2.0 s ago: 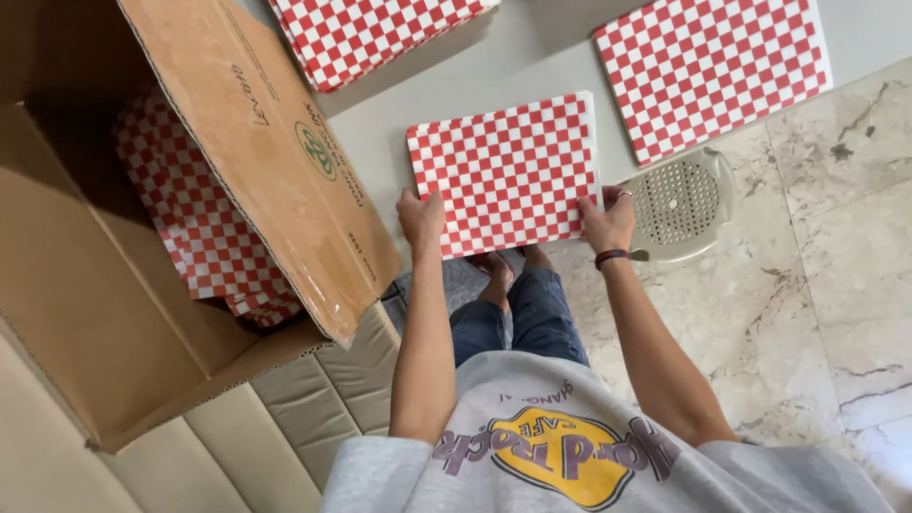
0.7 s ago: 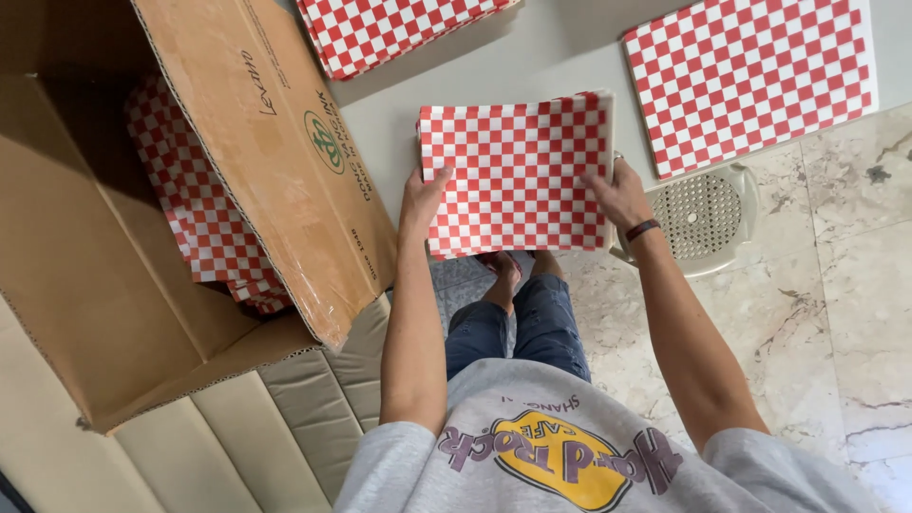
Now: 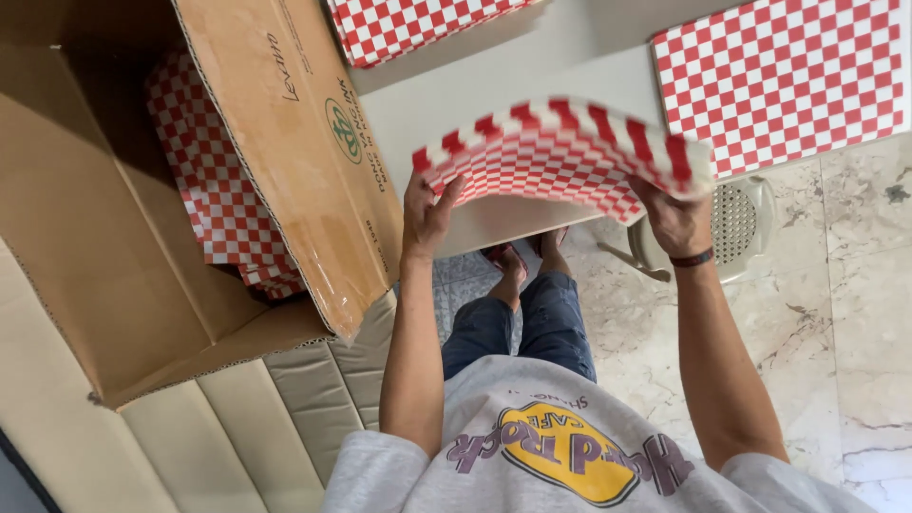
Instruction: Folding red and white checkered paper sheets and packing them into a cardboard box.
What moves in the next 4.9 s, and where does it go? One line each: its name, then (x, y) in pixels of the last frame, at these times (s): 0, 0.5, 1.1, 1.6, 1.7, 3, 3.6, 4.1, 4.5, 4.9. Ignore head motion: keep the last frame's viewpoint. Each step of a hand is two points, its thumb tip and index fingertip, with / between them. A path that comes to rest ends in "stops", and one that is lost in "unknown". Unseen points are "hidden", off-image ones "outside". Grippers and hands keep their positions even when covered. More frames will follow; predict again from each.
red and white checkered paper stack: (553, 157) (558, 129) (536, 192) (519, 194) (556, 192) (732, 144) (721, 118) (754, 105) (734, 114) (788, 86)
left hand: (466, 180)/(452, 158) (477, 153)/(466, 129) (482, 183)/(461, 180) (480, 188)/(466, 181) (481, 206)/(486, 179) (715, 121)/(683, 106) (732, 93)/(672, 82) (783, 44)/outside (777, 57)/(753, 5) (801, 269)/(886, 176)
right hand: (627, 176)/(636, 153) (636, 154)/(634, 146) (586, 175)/(599, 167) (602, 218)/(575, 176) (605, 176)/(612, 158) (874, 58)/(887, 38) (889, 26)/outside outside (813, 127)/(785, 147) (805, 187)/(770, 198)

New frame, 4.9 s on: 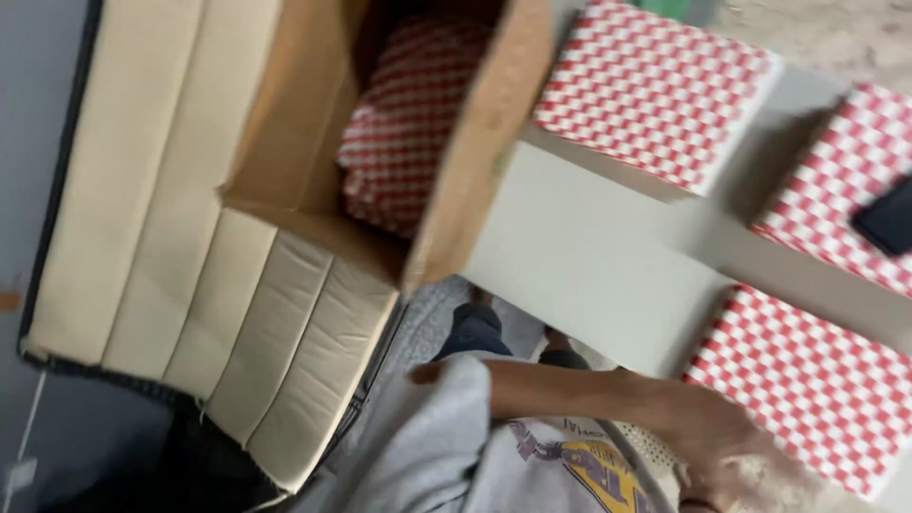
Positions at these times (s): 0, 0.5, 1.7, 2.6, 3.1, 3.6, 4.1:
red and white checkered paper stack: (406, 121) (406, 121) (406, 121) (433, 131) (394, 109) (398, 112) (364, 91)
left hand: (719, 498)/(809, 481) (393, 150)/(409, 136) (414, 236)/(457, 233) (421, 215)/(438, 207) (414, 213)/(451, 223) (396, 208)/(421, 195) (399, 165)/(405, 168)
right hand: (759, 451)/(730, 440) (570, 430)/(586, 438) (508, 403)/(520, 407) (479, 474)/(493, 475) (494, 424)/(504, 425) (510, 417)/(523, 420) (448, 264)/(464, 243)

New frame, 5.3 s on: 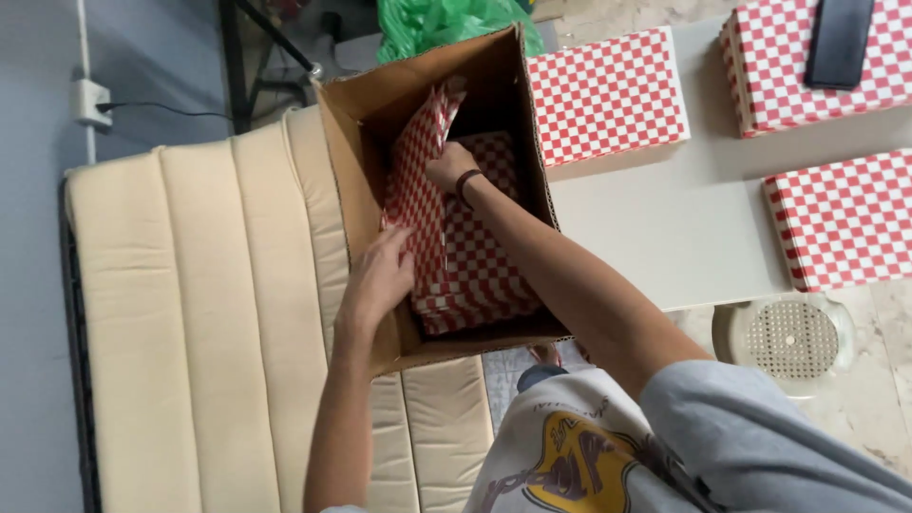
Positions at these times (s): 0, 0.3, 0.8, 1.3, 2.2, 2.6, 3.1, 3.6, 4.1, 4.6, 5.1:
red and white checkered paper stack: (420, 192) (435, 166) (815, 254) (701, 264) (672, 261) (678, 256) (667, 259) (666, 257) (686, 260) (680, 266) (664, 271)
left hand: (404, 255)/(413, 229) (376, 290)/(340, 259) (745, 357)/(733, 311) (622, 287)/(621, 266) (609, 286)/(598, 257) (650, 314)/(627, 282) (612, 285)/(577, 268) (618, 286)/(584, 265) (670, 246)/(673, 211) (623, 276)/(589, 249) (600, 286)/(569, 268)
right hand: (428, 167)/(430, 165) (509, 162)/(514, 157) (844, 282)/(859, 291) (717, 290)/(715, 285) (727, 318)/(723, 334) (743, 298)/(751, 311) (725, 263)/(737, 244) (727, 270)/(743, 245) (733, 304)/(724, 312) (755, 296)/(766, 300) (721, 272)/(725, 286)

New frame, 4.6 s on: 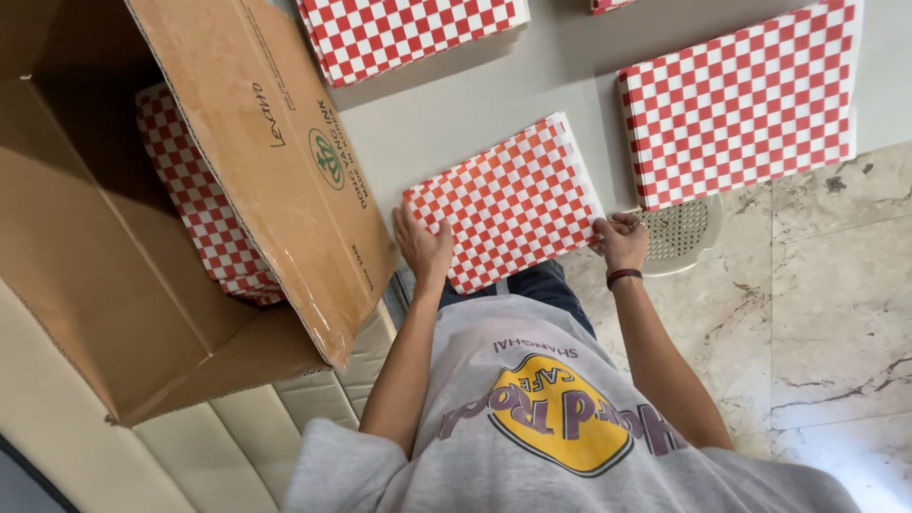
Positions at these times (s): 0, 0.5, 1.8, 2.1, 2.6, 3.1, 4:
red and white checkered paper stack: (504, 204) (495, 205) (502, 267) (528, 244) (532, 245) (513, 289) (504, 242)
left hand: (446, 219)/(405, 192) (437, 222)/(403, 205) (464, 266)/(457, 258) (476, 258)/(465, 251) (476, 254)/(465, 246) (465, 256)/(466, 247) (463, 226)/(457, 215)
right hand: (593, 219)/(609, 217) (550, 204)/(563, 211) (579, 286)/(558, 274) (575, 256)/(578, 253) (577, 264)/(579, 260) (574, 324)/(562, 295) (580, 259)/(556, 255)

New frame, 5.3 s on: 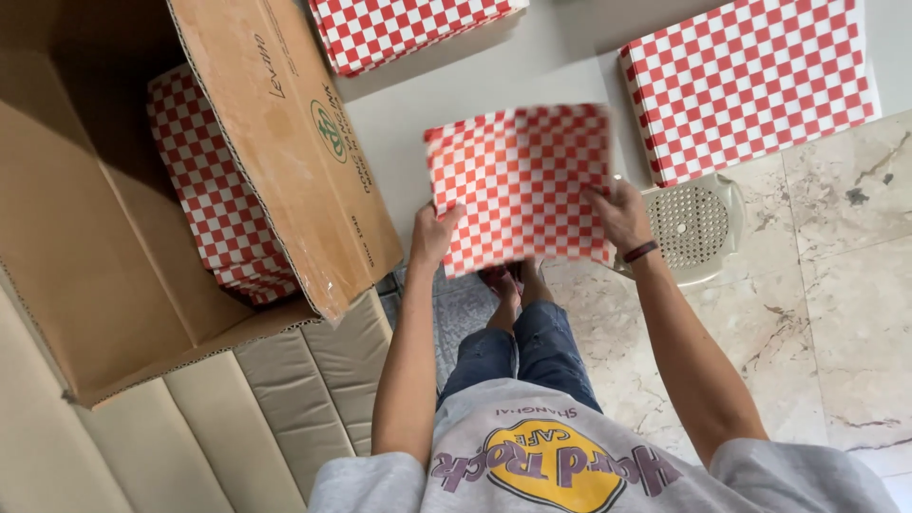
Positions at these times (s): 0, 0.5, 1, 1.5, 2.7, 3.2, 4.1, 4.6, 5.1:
red and white checkered paper stack: (522, 188) (528, 155) (532, 181) (525, 171) (498, 190) (513, 177) (523, 178) (511, 174) (511, 169)
left hand: (468, 207)/(465, 205) (457, 185)/(456, 174) (456, 177)/(440, 167) (468, 180)/(458, 168) (461, 173)/(454, 173) (462, 173)/(453, 171) (452, 183)/(461, 161) (446, 160)/(444, 151) (442, 150)/(440, 151)
right hand: (582, 191)/(585, 187) (596, 163)/(602, 130) (605, 157)/(613, 144) (580, 166)/(587, 157) (561, 203)/(541, 189) (583, 157)/(578, 154) (585, 143)/(566, 125) (562, 105)/(559, 106) (583, 86)/(590, 116)

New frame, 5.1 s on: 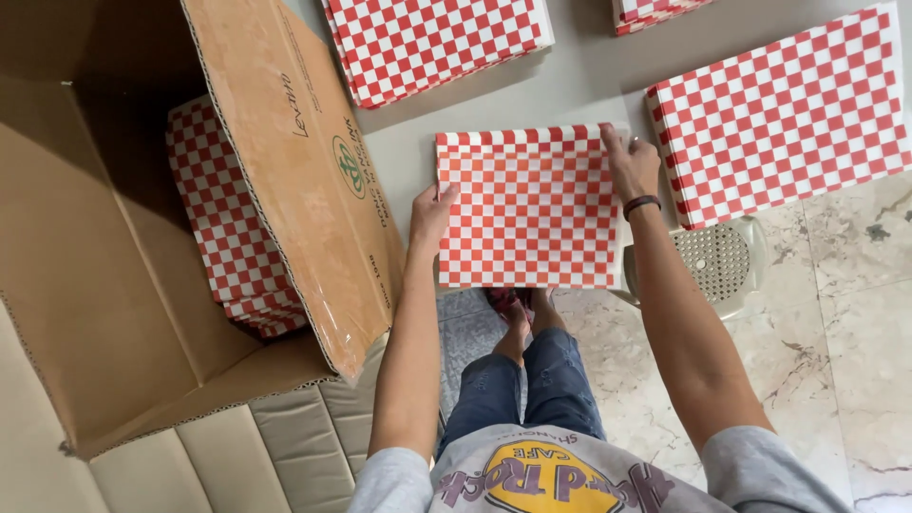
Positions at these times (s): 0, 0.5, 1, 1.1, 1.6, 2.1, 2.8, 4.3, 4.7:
red and white checkered paper stack: (529, 207) (531, 216) (532, 214) (532, 210) (537, 216) (542, 236) (531, 236) (542, 259) (555, 257)
left hand: (459, 186)/(456, 186) (464, 187)/(465, 193) (462, 192)/(461, 198) (462, 189)/(463, 197) (472, 216)/(479, 201) (483, 231)/(481, 227) (478, 237)/(472, 256) (473, 261)/(476, 231) (481, 261)/(492, 238)
right hand: (604, 126)/(610, 155) (586, 161)/(584, 163) (583, 168)/(607, 181) (590, 178)/(606, 191) (597, 212)/(592, 196) (601, 230)/(592, 214) (601, 226)/(595, 218) (599, 245)/(599, 238) (608, 233)/(610, 232)

